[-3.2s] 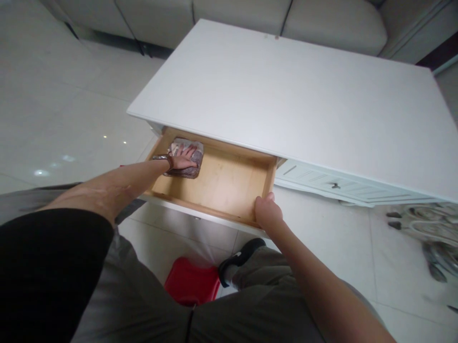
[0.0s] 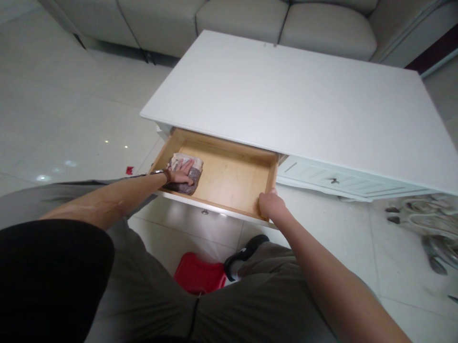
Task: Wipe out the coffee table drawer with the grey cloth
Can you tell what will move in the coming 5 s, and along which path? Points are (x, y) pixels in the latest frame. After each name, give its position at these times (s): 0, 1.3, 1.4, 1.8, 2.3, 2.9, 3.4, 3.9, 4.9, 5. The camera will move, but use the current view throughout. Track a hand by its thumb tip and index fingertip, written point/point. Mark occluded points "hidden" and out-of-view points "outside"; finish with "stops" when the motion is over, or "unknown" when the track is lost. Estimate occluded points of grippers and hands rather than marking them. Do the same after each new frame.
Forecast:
grey and white cloth: (184, 173) (193, 155) (193, 156) (197, 157) (220, 162) (254, 171) (252, 182) (248, 191) (186, 175) (183, 175)
left hand: (193, 184)/(193, 162) (204, 163)/(201, 143) (205, 163)/(201, 143) (215, 166)/(209, 144) (235, 173)/(230, 150) (269, 183)/(265, 162) (266, 192)/(264, 175) (260, 205)/(261, 183) (202, 186)/(198, 165) (195, 186)/(191, 164)
right hand: (266, 204)/(264, 200) (267, 199)/(265, 198) (267, 199)/(264, 198) (266, 198)/(264, 198) (266, 198)/(264, 198) (265, 199)/(264, 196) (257, 207)/(260, 196) (253, 207)/(259, 196) (262, 203)/(262, 200) (264, 203)/(263, 199)

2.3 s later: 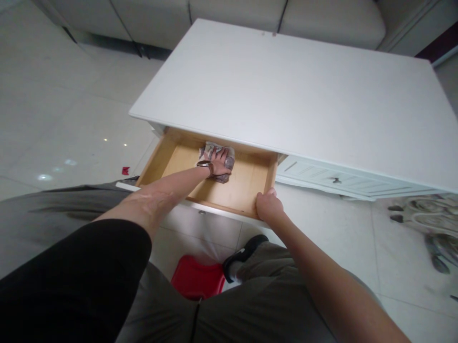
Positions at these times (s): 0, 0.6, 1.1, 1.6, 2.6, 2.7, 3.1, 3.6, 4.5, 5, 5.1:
grey and white cloth: (217, 162) (252, 170) (250, 182) (246, 191) (182, 176) (179, 176) (179, 175) (182, 169) (186, 158) (233, 170) (241, 172)
left hand: (233, 173)/(227, 149) (268, 182)/(264, 160) (264, 192)/(263, 174) (258, 205)/(260, 183) (199, 187)/(195, 165) (192, 186)/(187, 164) (193, 183)/(186, 163) unknown
right hand: (265, 200)/(262, 199) (263, 200)/(262, 197) (255, 209)/(259, 197) (251, 209)/(257, 198) (261, 205)/(261, 201) stops

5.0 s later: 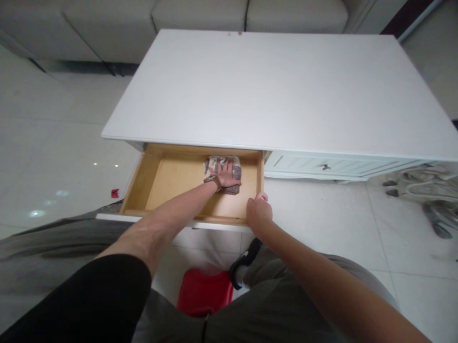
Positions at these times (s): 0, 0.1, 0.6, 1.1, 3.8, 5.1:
grey and white cloth: (223, 174) (232, 175) (241, 178) (238, 195) (179, 169) (238, 194)
left hand: (238, 183)/(227, 160) (251, 184)/(240, 161) (259, 188)/(251, 165) (257, 206)/(252, 182) (194, 175)/(187, 155) (258, 201)/(251, 178)

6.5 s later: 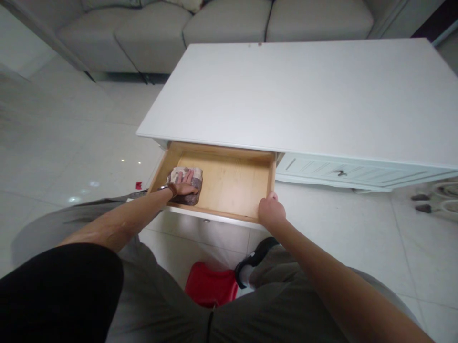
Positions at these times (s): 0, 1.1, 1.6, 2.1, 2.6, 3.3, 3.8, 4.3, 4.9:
grey and white cloth: (185, 186) (190, 169) (189, 167) (209, 171) (252, 175) (247, 193) (248, 195) (230, 191) (186, 186)
left hand: (196, 192)/(193, 172) (201, 177)/(197, 157) (202, 173)/(199, 154) (225, 178)/(221, 157) (269, 185)/(263, 164) (252, 208)/(260, 183) (258, 212)/(259, 186) (240, 206)/(239, 180) (196, 196)/(193, 175)
right hand: (264, 207)/(266, 205) (266, 204)/(267, 206) (266, 204)/(266, 205) (265, 203)/(266, 205) (266, 203)/(266, 202) (254, 205)/(259, 202) (254, 206)/(260, 201) (262, 207)/(264, 203) (266, 206)/(266, 204)

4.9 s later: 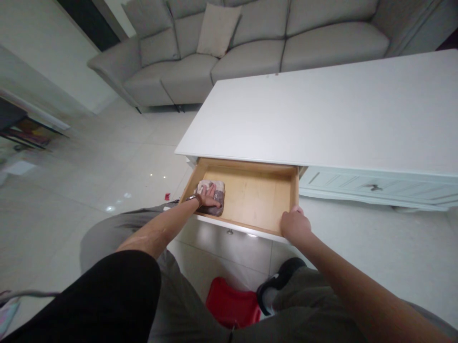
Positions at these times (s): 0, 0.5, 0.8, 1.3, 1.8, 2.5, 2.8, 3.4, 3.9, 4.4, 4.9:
grey and white cloth: (210, 197) (211, 190) (214, 181) (214, 181) (262, 187) (272, 203) (271, 209) (236, 200) (210, 197) (209, 193) (213, 185)
left hand: (219, 207)/(216, 188) (222, 198)/(219, 178) (225, 187)/(222, 169) (227, 187)/(223, 170) (281, 196)/(270, 175) (290, 212)/(284, 190) (286, 223)/(284, 198) (246, 210)/(246, 189) (219, 204)/(218, 187) (216, 198)/(216, 181) (221, 191)/(219, 173)

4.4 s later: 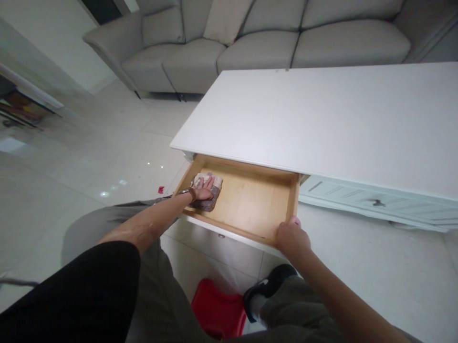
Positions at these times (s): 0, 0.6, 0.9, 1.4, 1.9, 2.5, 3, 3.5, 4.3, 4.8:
grey and white cloth: (205, 191) (209, 184) (208, 184) (210, 178) (224, 181) (273, 193) (269, 211) (259, 212) (203, 194) (208, 183)
left hand: (211, 198)/(213, 179) (217, 190)/(216, 171) (218, 192)/(216, 176) (221, 183)/(219, 168) (236, 187)/(233, 171) (291, 201)/(284, 183) (284, 222)/(281, 201) (270, 229)/(271, 203) (212, 200)/(211, 184) (218, 188)/(215, 174)

